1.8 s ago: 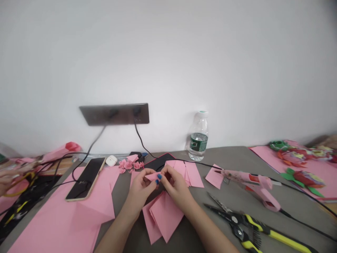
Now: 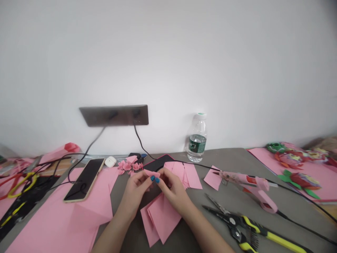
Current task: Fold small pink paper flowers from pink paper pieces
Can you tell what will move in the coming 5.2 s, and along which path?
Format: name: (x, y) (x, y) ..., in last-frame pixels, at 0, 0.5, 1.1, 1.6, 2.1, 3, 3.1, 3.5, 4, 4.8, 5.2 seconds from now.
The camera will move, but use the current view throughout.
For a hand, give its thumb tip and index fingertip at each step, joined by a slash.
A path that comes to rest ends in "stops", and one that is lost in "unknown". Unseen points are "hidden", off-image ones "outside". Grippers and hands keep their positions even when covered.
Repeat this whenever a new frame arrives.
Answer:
small folded pink paper piece: (152, 174) (156, 179) (152, 178) (155, 179) (155, 182) (155, 178) (154, 176) (159, 179) (157, 182) (158, 186) (158, 182)
left hand: (155, 176)/(157, 177) (158, 177)/(159, 180) (154, 174)/(154, 177) (154, 175)/(155, 176) (155, 177)/(156, 180) (154, 174)/(153, 179) (153, 174)/(152, 178) (160, 185)/(156, 187) (162, 184)/(157, 190) (161, 186)/(159, 194) (160, 186)/(158, 194)

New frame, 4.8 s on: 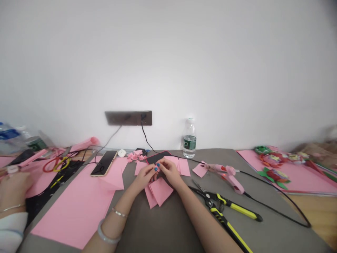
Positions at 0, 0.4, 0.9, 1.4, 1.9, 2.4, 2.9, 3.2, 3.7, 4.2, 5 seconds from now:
left hand: (159, 167)/(157, 174) (158, 167)/(156, 174) (157, 165)/(157, 173) (157, 166)/(158, 170) (155, 163)/(156, 165) (155, 162)/(156, 165) (155, 163)/(154, 167) (157, 164)/(153, 168) (156, 164)/(154, 169) (155, 163)/(154, 167) (155, 164)/(158, 165)

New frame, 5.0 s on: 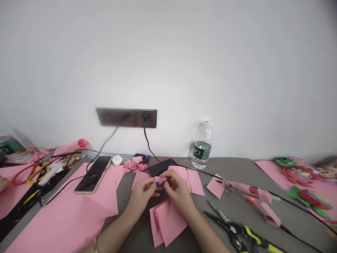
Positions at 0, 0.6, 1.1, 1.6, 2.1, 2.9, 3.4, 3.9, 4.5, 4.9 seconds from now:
left hand: (161, 182)/(164, 180) (163, 183)/(165, 183) (158, 179)/(158, 177) (160, 180)/(158, 181) (160, 181)/(157, 182) stops
right hand: (165, 182)/(160, 179) (166, 181)/(163, 184) (162, 182)/(156, 178) (165, 181)/(158, 179) (159, 181)/(158, 180) stops

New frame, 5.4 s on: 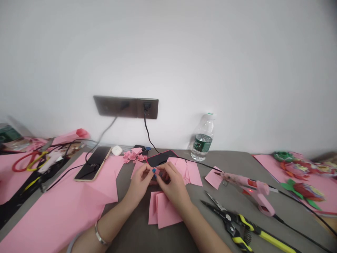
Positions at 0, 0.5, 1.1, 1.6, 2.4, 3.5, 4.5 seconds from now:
left hand: (158, 169)/(155, 175) (158, 169)/(157, 171) (157, 171)/(158, 169) (156, 170)/(158, 169) (155, 168)/(155, 165) (157, 169)/(155, 170) (160, 173)/(159, 166)
right hand: (159, 175)/(156, 171) (159, 172)/(156, 170) (161, 173)/(156, 168) (161, 172)/(156, 169) (159, 174)/(158, 175) (158, 174)/(159, 176) (160, 169)/(163, 171)

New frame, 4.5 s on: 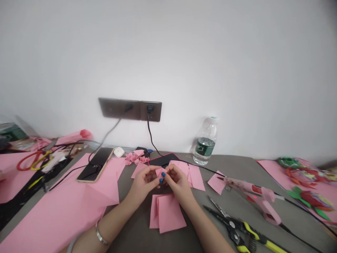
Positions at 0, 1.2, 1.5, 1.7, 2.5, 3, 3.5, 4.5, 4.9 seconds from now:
left hand: (162, 176)/(161, 169) (161, 175)/(159, 172) (160, 174)/(159, 172) (161, 174)/(158, 174) (160, 174)/(159, 173) (162, 176)/(157, 171) (164, 176)/(158, 184) (162, 173)/(161, 177) (160, 173)/(155, 176)

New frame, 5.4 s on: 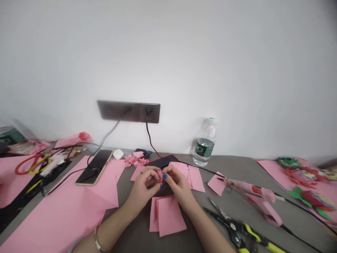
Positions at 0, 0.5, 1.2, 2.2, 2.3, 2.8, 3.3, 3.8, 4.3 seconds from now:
left hand: (160, 183)/(159, 182) (160, 176)/(159, 180) (161, 178)/(157, 180) (161, 178)/(156, 174) (161, 179)/(156, 170) (160, 176)/(158, 171) (158, 173)/(156, 168) (158, 174)/(155, 169) (160, 177)/(157, 173)

